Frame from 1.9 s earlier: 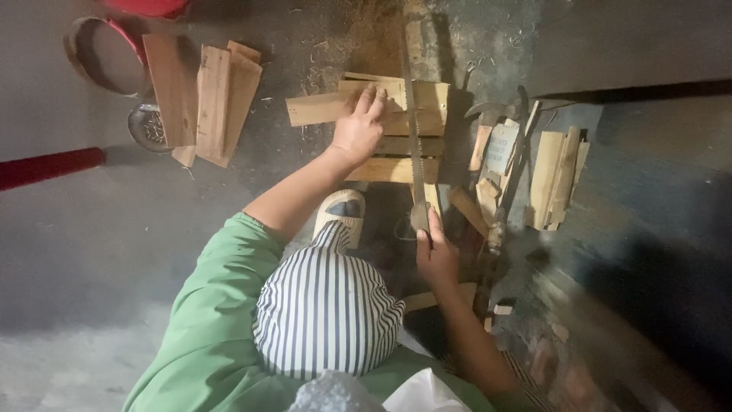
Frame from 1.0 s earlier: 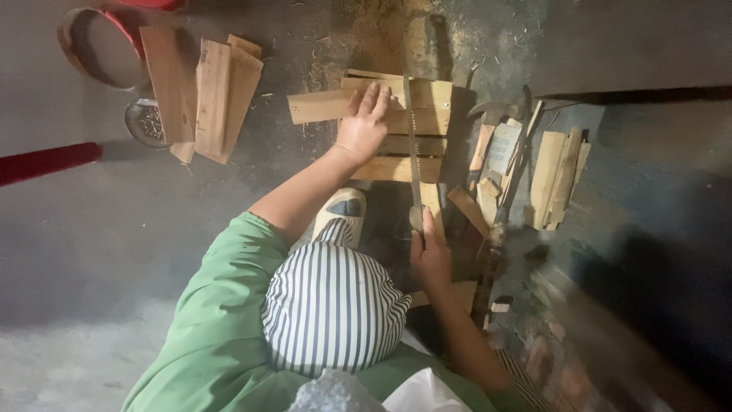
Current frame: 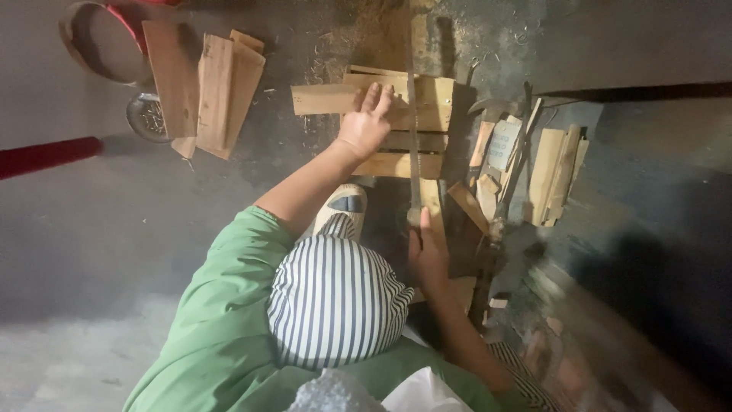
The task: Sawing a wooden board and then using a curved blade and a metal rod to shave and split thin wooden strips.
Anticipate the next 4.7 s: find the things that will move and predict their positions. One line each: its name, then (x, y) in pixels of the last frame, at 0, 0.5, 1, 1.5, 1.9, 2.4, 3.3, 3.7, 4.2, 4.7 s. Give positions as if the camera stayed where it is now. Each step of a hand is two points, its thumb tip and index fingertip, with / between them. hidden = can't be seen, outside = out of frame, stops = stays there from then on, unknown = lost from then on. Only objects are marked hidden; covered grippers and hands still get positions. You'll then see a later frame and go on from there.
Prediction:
hand saw: (414, 143) (412, 151) (412, 148) (412, 144) (415, 172) (415, 148) (412, 133) (413, 125) (415, 126) (456, 139)
left hand: (382, 117)/(385, 105) (381, 114)/(386, 99) (379, 117)/(384, 102) (381, 123)/(382, 117) (383, 109)/(389, 86) (375, 112)/(385, 89) (371, 122)/(375, 112) (380, 114)/(388, 92) (378, 121)/(383, 101) (370, 114)/(370, 80)
right hand: (412, 234)/(426, 209) (413, 247)/(422, 224) (409, 236)/(421, 212) (409, 223)/(423, 195) (417, 265)/(426, 245) (420, 237)/(432, 208) (415, 209)/(425, 180) (415, 200)/(427, 170) (414, 216)/(428, 185) (447, 235)/(463, 213)

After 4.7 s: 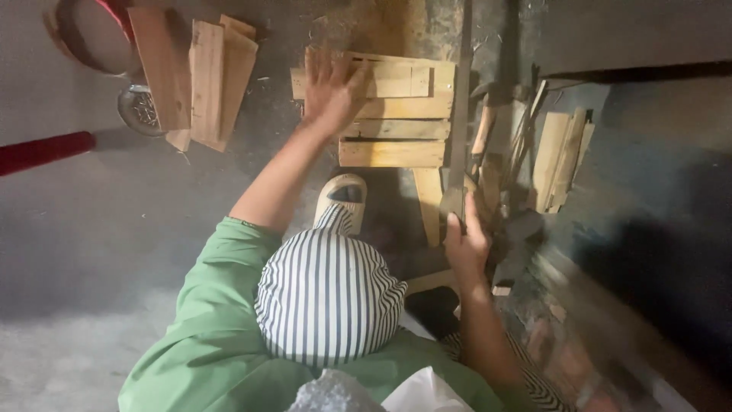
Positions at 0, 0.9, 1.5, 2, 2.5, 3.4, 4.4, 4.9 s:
hand saw: (460, 120) (445, 123) (447, 130) (446, 151) (446, 157) (446, 127) (444, 122) (430, 123)
short pale wooden board: (364, 81) (376, 75) (413, 103) (399, 116) (398, 122) (375, 75) (354, 87) (353, 88)
left hand: (371, 97)/(370, 62) (360, 103)/(359, 89) (381, 123)/(402, 106) (392, 122)/(398, 99) (389, 124)/(400, 110) (363, 69)/(364, 62) (380, 98)/(385, 63) (378, 99)/(381, 88)
right hand: (452, 221)/(469, 197) (445, 214)/(458, 192) (442, 217)/(458, 195) (442, 215)/(458, 191) (442, 216)/(457, 194) (440, 218)/(455, 191) (436, 211)/(453, 193) (429, 217)/(441, 187)

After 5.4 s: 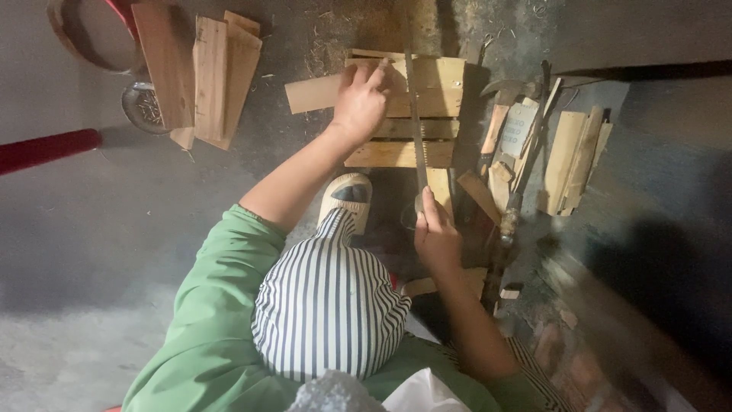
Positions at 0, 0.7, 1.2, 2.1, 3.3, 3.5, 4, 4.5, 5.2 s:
left hand: (380, 101)/(379, 92) (384, 102)/(380, 95) (385, 99)/(388, 71) (385, 100)/(389, 72) stops

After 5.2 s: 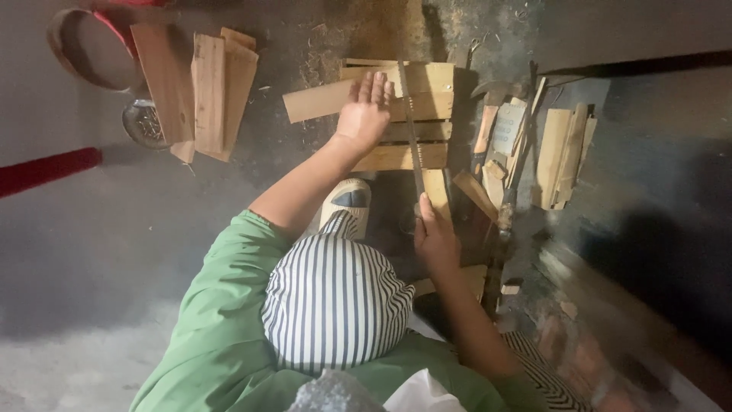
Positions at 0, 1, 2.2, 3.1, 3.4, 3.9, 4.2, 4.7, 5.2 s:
hand saw: (413, 137) (411, 127) (416, 105) (405, 134) (406, 132) (414, 136) (416, 138) (414, 140) (409, 138)
short pale wooden board: (347, 95) (351, 98) (377, 122) (377, 122) (375, 114) (370, 111) (374, 109) (362, 110) (354, 112)
left hand: (380, 111)/(383, 82) (381, 110)/(390, 86) (329, 210)/(331, 221) (325, 133)/(324, 101) (320, 137)/(327, 103) (329, 122)/(339, 106) (337, 110)/(351, 93) (370, 120)/(382, 100) (371, 116)/(381, 101)
right hand: (418, 225)/(425, 196) (423, 219)/(425, 190) (424, 192)/(424, 161) (416, 230)/(417, 202) (420, 231)/(420, 204) stops

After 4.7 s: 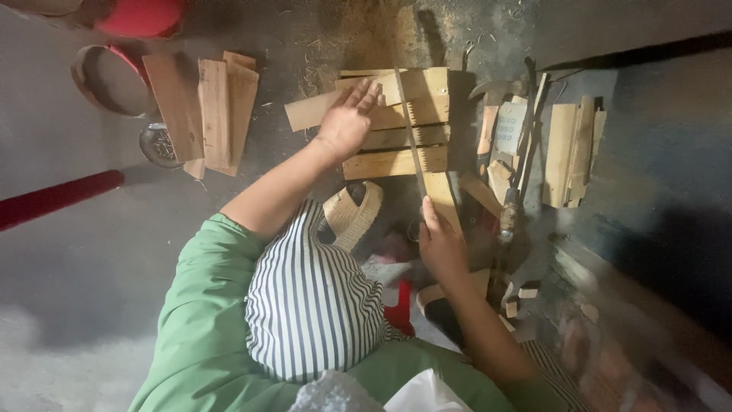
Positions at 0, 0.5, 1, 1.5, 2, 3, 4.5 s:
hand saw: (411, 133) (406, 131) (406, 129) (404, 124) (402, 117) (401, 102) (405, 117)
right hand: (424, 224)/(427, 195) (420, 226)/(424, 195) (417, 220)/(420, 189) (414, 211)/(412, 182) (411, 202)/(412, 170) (412, 192)/(412, 153) (414, 208)/(417, 172)

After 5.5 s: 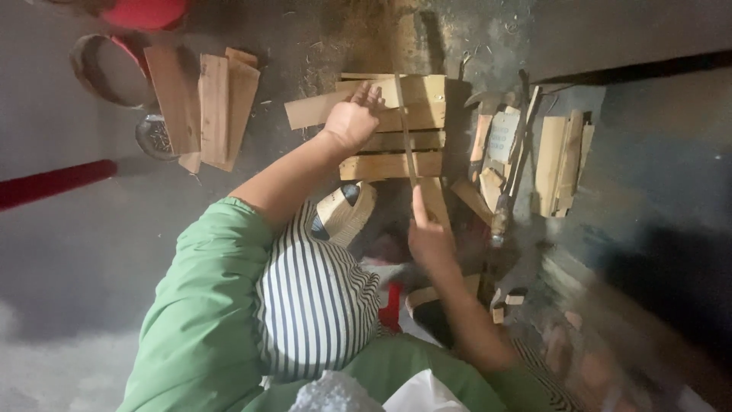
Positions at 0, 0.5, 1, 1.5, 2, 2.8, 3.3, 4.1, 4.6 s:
hand saw: (406, 132) (408, 135) (406, 124) (407, 127) (429, 139) (454, 151) (467, 165) (467, 164) (447, 155)
short pale wooden board: (347, 104) (347, 101) (347, 102) (348, 107) (354, 104) (362, 98) (390, 116) (390, 134) (374, 102)
left hand: (370, 116)/(378, 103) (374, 109)/(382, 99) (378, 123)/(380, 101) (375, 115)/(383, 103) (367, 118)/(375, 101) (338, 142)/(342, 128) (356, 153)/(366, 131) (360, 152)/(365, 141) (337, 122)/(342, 104)
right hand: (414, 218)/(417, 186) (419, 223)/(416, 190) (414, 212)/(418, 175) (413, 212)/(414, 175) (434, 234)/(445, 201) (448, 257)/(464, 224) (451, 266)/(470, 237) (453, 268)/(471, 240) (440, 258)/(455, 229)

